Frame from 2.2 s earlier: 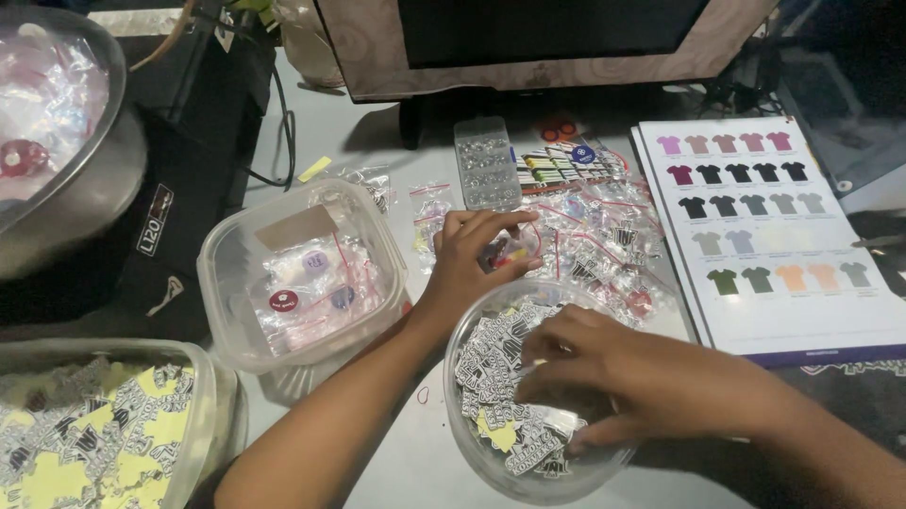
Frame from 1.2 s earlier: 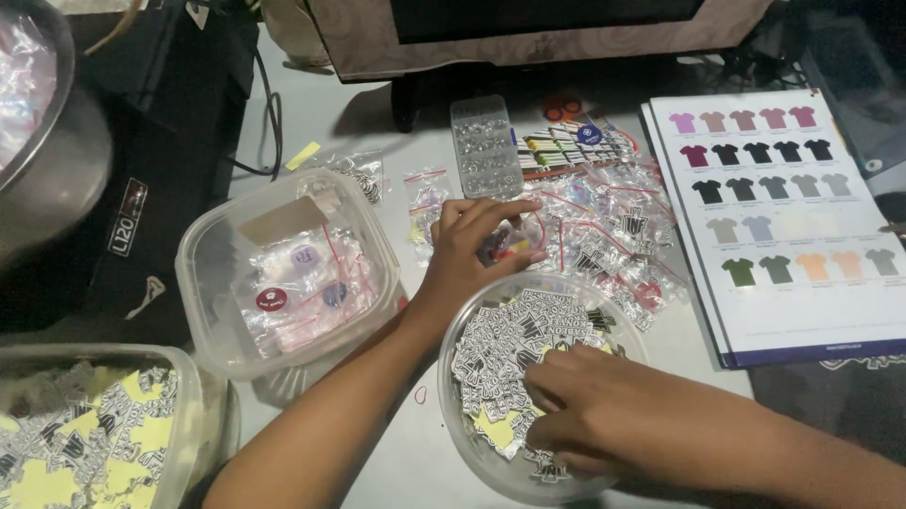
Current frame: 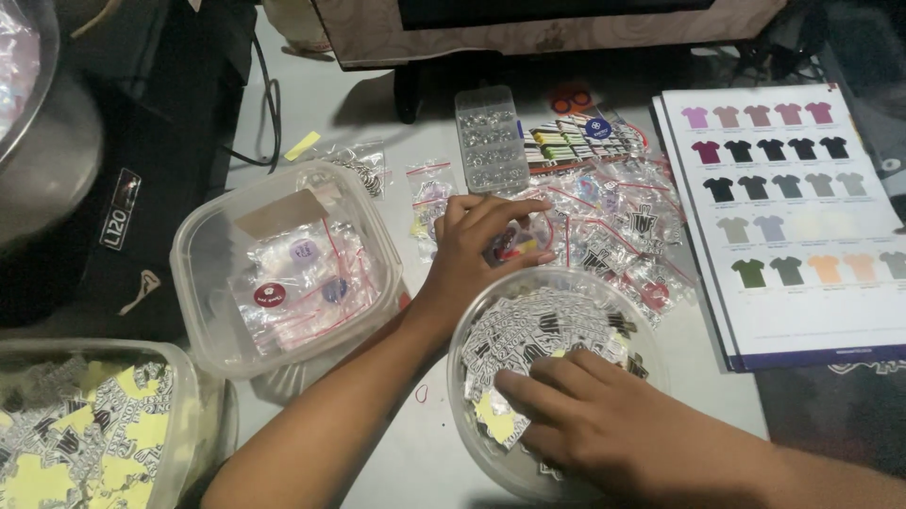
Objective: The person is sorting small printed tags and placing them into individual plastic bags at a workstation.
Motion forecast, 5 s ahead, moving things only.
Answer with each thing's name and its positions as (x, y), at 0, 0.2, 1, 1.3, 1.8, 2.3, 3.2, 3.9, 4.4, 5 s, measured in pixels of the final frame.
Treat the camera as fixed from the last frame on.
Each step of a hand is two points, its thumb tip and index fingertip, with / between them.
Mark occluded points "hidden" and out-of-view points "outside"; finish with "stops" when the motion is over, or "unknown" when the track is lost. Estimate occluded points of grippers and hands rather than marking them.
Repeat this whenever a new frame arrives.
small clear zip bag with red seal: (521, 238) (523, 240) (523, 241) (523, 242) (524, 241) (534, 248) (497, 210) (506, 219) stops
left hand: (551, 263)/(549, 207) (550, 268)/(549, 207) (552, 266)/(550, 211) (550, 268)/(547, 211) (550, 269)/(549, 212) (555, 280)/(553, 218) (506, 223)/(513, 176) (523, 232)/(525, 194) stops
right hand: (557, 449)/(563, 444) (553, 444)/(553, 439) outside/(516, 486) (530, 508)/(533, 502) (533, 496)/(542, 501) (577, 256)/(571, 249) (599, 270)/(589, 272) (565, 441)/(522, 386) (602, 470)/(595, 466) (589, 449)/(616, 448)

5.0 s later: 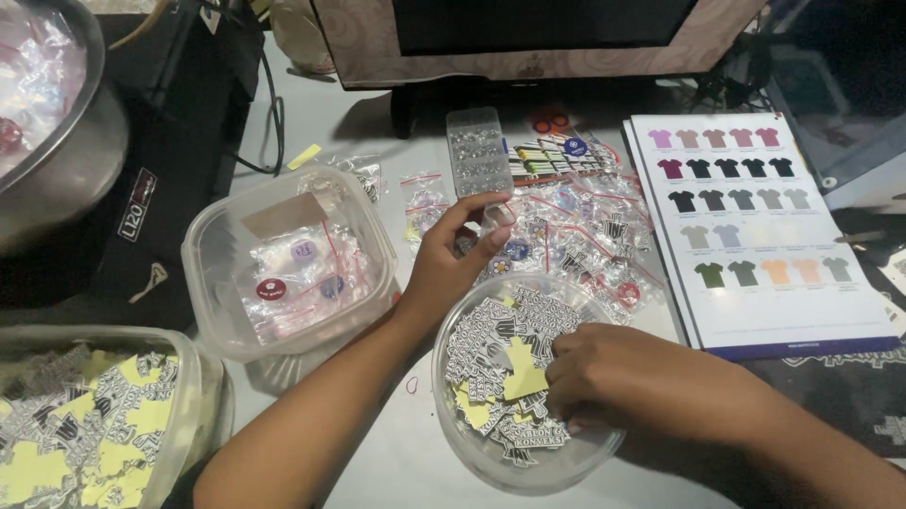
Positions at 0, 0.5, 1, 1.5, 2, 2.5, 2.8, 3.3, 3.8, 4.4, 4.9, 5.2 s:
small clear zip bag with red seal: (491, 221) (495, 225) (497, 226) (521, 250) stops
left hand: (506, 229)/(508, 200) (510, 233)/(513, 205) (511, 236)/(514, 206) (535, 268)/(535, 232) (531, 263)/(532, 229) (531, 259)/(539, 236) stops
right hand: (567, 430)/(591, 427) (567, 453)/(605, 441) (575, 469)/(596, 476) (560, 244)/(560, 233) (572, 289)/(569, 279) (550, 436)/(585, 436) (539, 437)/(571, 437) (545, 433)/(570, 434) (543, 444)/(571, 441) (559, 444)/(584, 446) (551, 449)/(590, 445) (543, 444)/(582, 439)

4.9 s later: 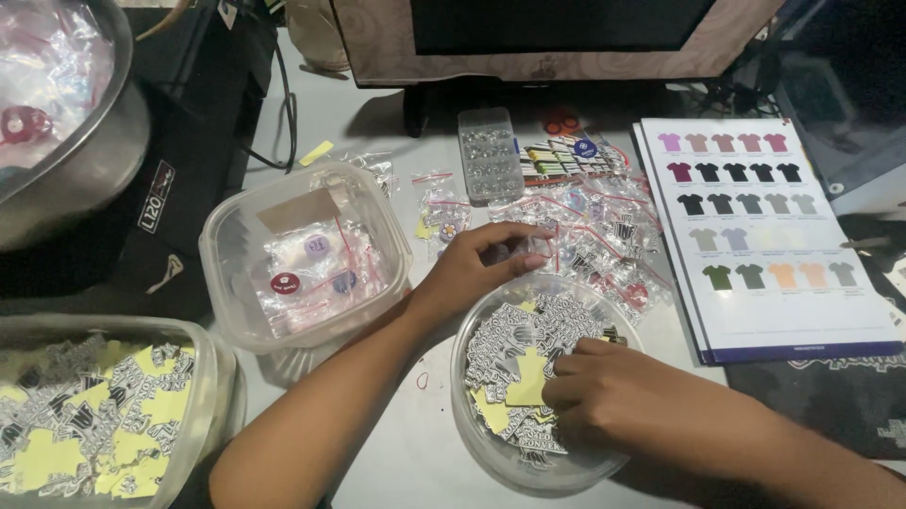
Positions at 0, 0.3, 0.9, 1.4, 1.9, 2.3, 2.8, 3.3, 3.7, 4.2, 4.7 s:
left hand: (543, 260)/(551, 240) (545, 260)/(552, 240) (547, 261)/(554, 240) (546, 264)/(553, 239) (549, 279)/(548, 217) (552, 275)/(551, 220) (539, 265)/(544, 223) stops
right hand: (563, 445)/(602, 442) (555, 440)/(593, 436) (557, 429)/(585, 430) (576, 346)/(566, 360) (572, 250)/(574, 235) (553, 245)/(556, 229) (525, 435)/(493, 379) (528, 400)/(494, 398) (521, 436)/(494, 409) (494, 399)/(498, 401) (500, 403)/(503, 407)

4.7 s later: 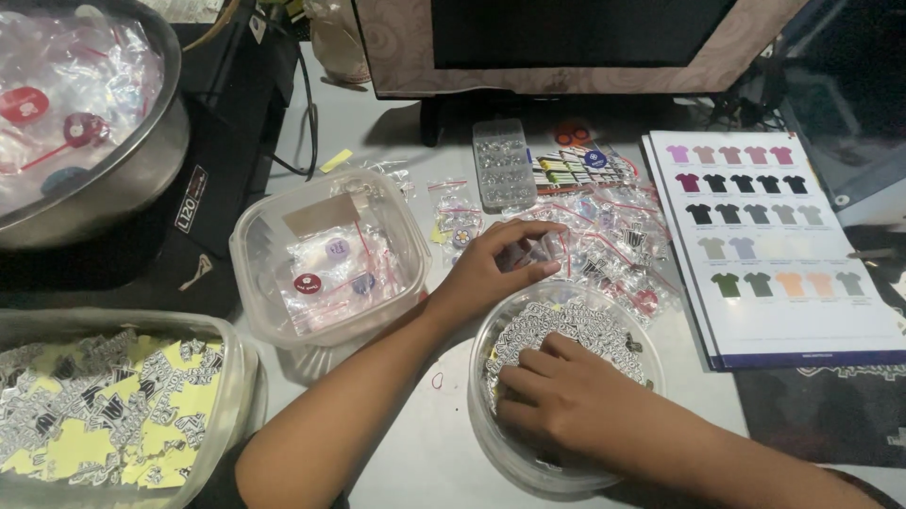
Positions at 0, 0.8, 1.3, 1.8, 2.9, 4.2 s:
left hand: (556, 266)/(563, 233) (557, 266)/(564, 232) (560, 266)/(565, 235) (560, 265)/(566, 236) (566, 284)/(566, 232) (567, 281)/(564, 234)
right hand: (516, 403)/(519, 407) (515, 416)/(524, 412) (520, 412)/(532, 416) (528, 404)/(526, 408) (583, 242)/(592, 232) (577, 296)/(572, 279)

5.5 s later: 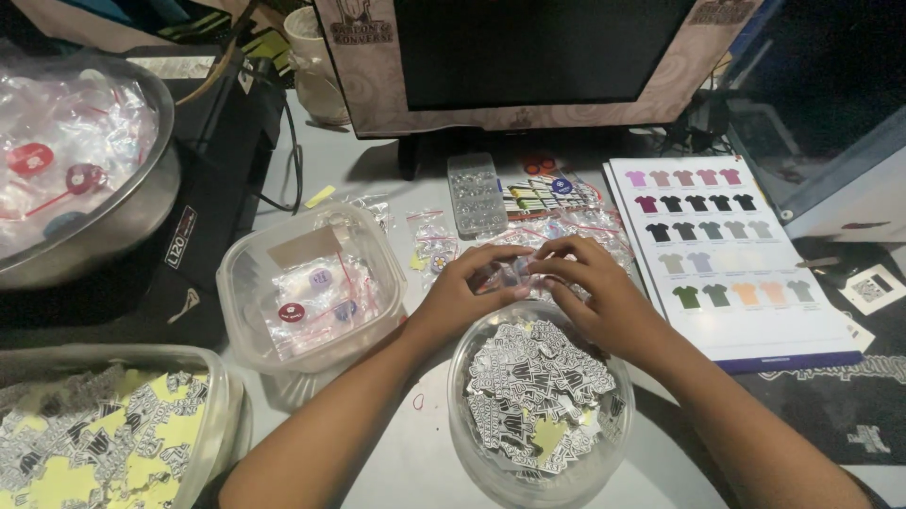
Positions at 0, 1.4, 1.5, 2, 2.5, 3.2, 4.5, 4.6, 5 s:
small clear zip bag with red seal: (510, 276) (536, 264) (535, 266) (533, 283) (491, 366) (477, 371) (476, 358) stops
left hand: (532, 301)/(530, 253) (480, 246)/(489, 226) (466, 237)/(474, 221) (428, 230)/(457, 229) (513, 385)/(528, 328) (491, 394)/(504, 340) (494, 376)/(495, 332) stops
right hand: (549, 284)/(530, 273) (574, 258)/(570, 259) (575, 261)/(572, 263) (568, 282)/(562, 283) (534, 367)/(519, 351) (516, 382)/(499, 360) (508, 411)/(495, 401) (493, 412)/(495, 397) (509, 441)/(503, 422)

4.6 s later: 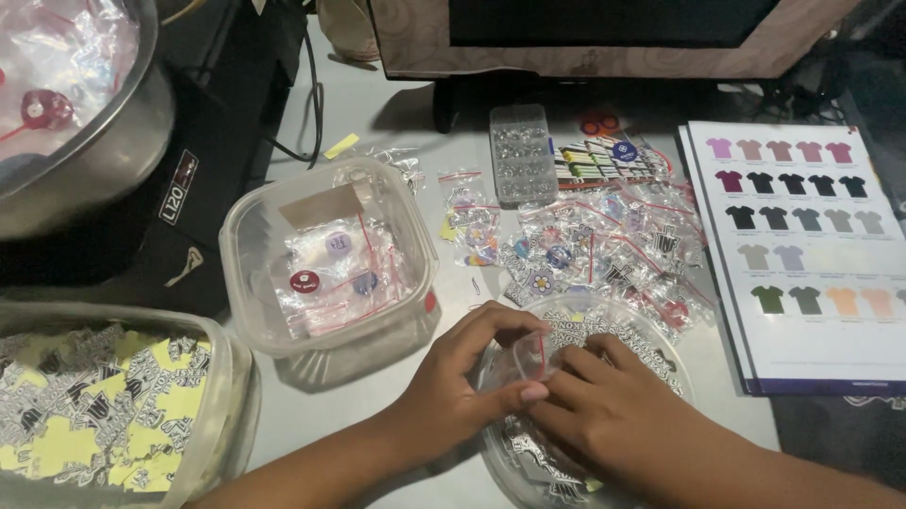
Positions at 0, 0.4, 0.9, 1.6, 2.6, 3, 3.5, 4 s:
small clear zip bag with red seal: (518, 362) (519, 361) (521, 358) (521, 359) (512, 364) (516, 370) (524, 381) (525, 388)
small yellow-backed tag: hidden hidden hidden hidden hidden (551, 364) (581, 336) hidden
left hand: (541, 389)/(543, 331) (543, 387)/(543, 332) (542, 384)/(539, 331) (541, 382)/(540, 331) (531, 388)/(534, 334) (539, 401)/(541, 341) (562, 423)/(550, 345) (561, 421)/(549, 348)
right hand: (528, 415)/(532, 398) (544, 449)/(538, 425) (522, 404)/(547, 394) (516, 394)/(528, 394) (519, 406)/(526, 399) (550, 372)/(544, 371) (588, 329)/(579, 334) (589, 391)/(562, 366)

